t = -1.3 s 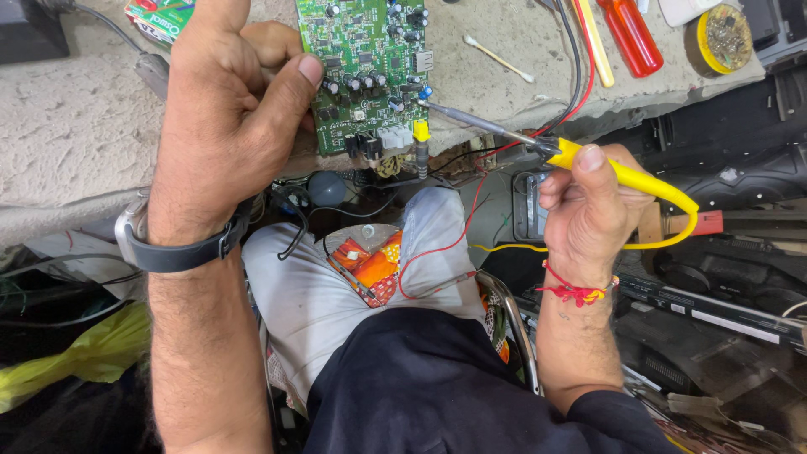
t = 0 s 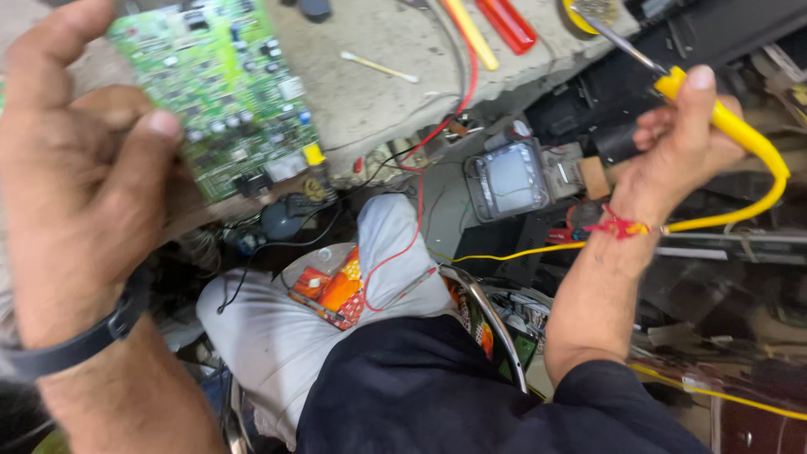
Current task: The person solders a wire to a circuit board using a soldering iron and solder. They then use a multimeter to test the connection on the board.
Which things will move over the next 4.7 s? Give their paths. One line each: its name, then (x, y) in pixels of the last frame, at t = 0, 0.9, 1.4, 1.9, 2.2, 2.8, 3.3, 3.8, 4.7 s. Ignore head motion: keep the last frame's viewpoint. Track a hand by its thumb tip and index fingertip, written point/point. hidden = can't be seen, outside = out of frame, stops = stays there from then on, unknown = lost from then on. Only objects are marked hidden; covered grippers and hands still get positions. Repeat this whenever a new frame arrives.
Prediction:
green circuit board: (221, 91) (236, 90) (236, 94) (234, 95) (233, 96) (235, 97) (235, 97) (234, 97) (241, 98)
yellow soldering iron: (681, 88) (701, 18) (514, 121) (473, 123) (470, 133) (472, 138) (473, 138) (474, 136) (579, 159)
yellow power cord: (530, 252) (552, 212) (473, 237) (449, 217) (446, 221) (453, 238) (453, 236) (454, 240) (503, 254)
left hand: (161, 130)/(101, 49) (179, 114)/(106, 13) (181, 114)/(109, 9) (178, 112)/outside (180, 108)/outside (182, 110)/(86, 5) (180, 109)/(85, 5) (177, 110)/outside (175, 120)/(117, 21)
right hand: (707, 75)/(685, 95) (703, 47)/(691, 55) (540, 108)/(534, 123) (492, 115)/(492, 136) (488, 128)/(485, 140) (492, 135)/(488, 146) (494, 134)/(486, 150) (494, 132)/(486, 151) (608, 161)/(596, 173)

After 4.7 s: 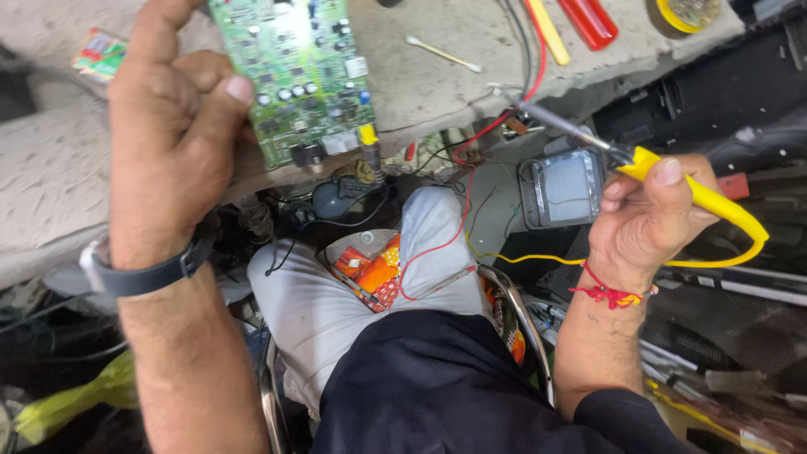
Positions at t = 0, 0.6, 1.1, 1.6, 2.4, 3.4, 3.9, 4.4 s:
green circuit board: (298, 69) (332, 87) (332, 87) (332, 87) (332, 87) (332, 87) (332, 87) hidden
yellow soldering iron: (643, 164) (693, 133) (669, 115) (647, 98) stops
yellow power cord: (542, 257) (577, 261) (521, 242) (564, 205) (537, 250) (610, 303) (469, 302) (647, 256)
left hand: (238, 85)/outside (260, 149)/(251, 124) unknown
right hand: (677, 169)/(661, 182) (711, 125)/(695, 138) (544, 218)/(541, 222) (538, 201)/(547, 192) (567, 229)/(531, 239) (686, 217)/(674, 222) (615, 247)/(615, 251) (667, 249)/(665, 226)

